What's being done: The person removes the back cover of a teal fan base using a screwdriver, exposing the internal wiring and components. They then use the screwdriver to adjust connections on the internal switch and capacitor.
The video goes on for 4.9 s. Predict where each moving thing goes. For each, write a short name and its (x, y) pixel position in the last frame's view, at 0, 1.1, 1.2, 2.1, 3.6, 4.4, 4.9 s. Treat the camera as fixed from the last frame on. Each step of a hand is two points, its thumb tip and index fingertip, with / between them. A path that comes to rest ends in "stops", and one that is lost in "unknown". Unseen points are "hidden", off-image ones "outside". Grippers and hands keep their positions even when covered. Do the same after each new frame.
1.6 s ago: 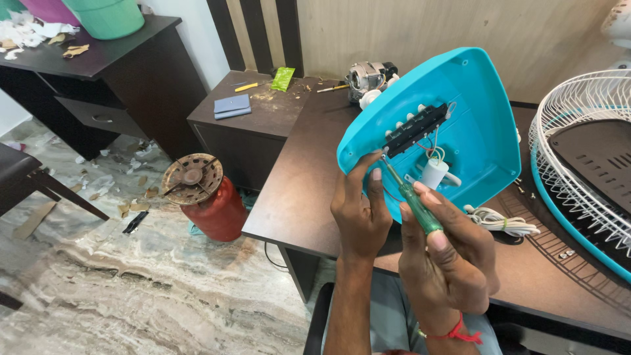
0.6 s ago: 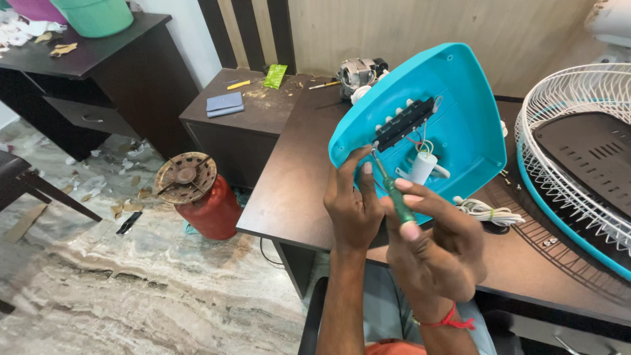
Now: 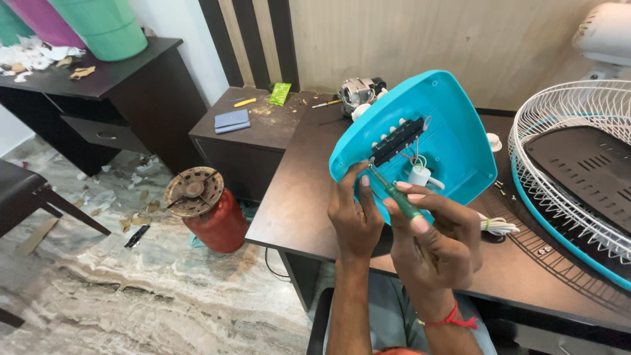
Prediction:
right hand: (388, 204)/(418, 215) (401, 210)/(419, 218) (395, 211)/(417, 223) (390, 222)/(404, 220) (400, 211)/(419, 219) (393, 211)/(427, 212) (392, 213)/(408, 211)

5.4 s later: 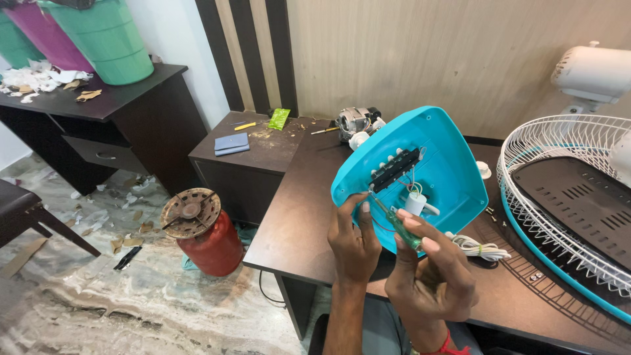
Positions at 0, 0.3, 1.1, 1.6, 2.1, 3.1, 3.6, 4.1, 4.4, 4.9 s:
green-handled screwdriver: (397, 224) (393, 223) (398, 225) (401, 224) (392, 225) (402, 205) (400, 198) (394, 206) (436, 208) (526, 230)
right hand: (399, 233)/(432, 237) (384, 231)/(410, 232) (396, 231)/(422, 224) (401, 229)/(422, 223) (390, 233)/(412, 231) (366, 198)/(370, 194) (367, 194)/(364, 195) (368, 195)/(365, 200) (400, 200)/(393, 203) (476, 222)/(479, 213)

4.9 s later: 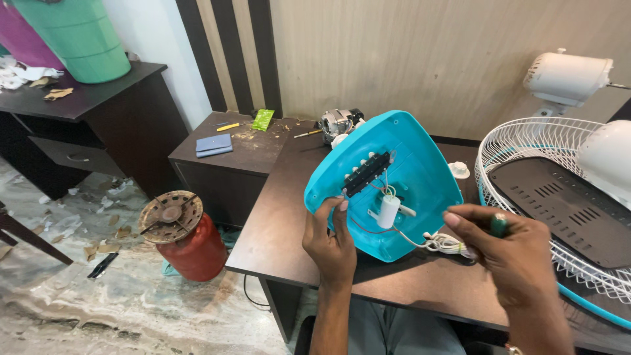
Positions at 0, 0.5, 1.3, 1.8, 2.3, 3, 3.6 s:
green-handled screwdriver: (498, 229) (559, 279) (587, 291) (476, 216) (422, 179) (440, 192) (466, 236)
black push-button switch with wired capacitor: (368, 174) (368, 174) (368, 174) (368, 174) (368, 178) (373, 189) (399, 225)
right hand: (452, 221)/(454, 213) (529, 274)/(535, 263) (551, 276)/(568, 264) (437, 207)/(452, 179) (385, 178)/(392, 149) (402, 191)/(402, 177) (434, 224)/(432, 215)

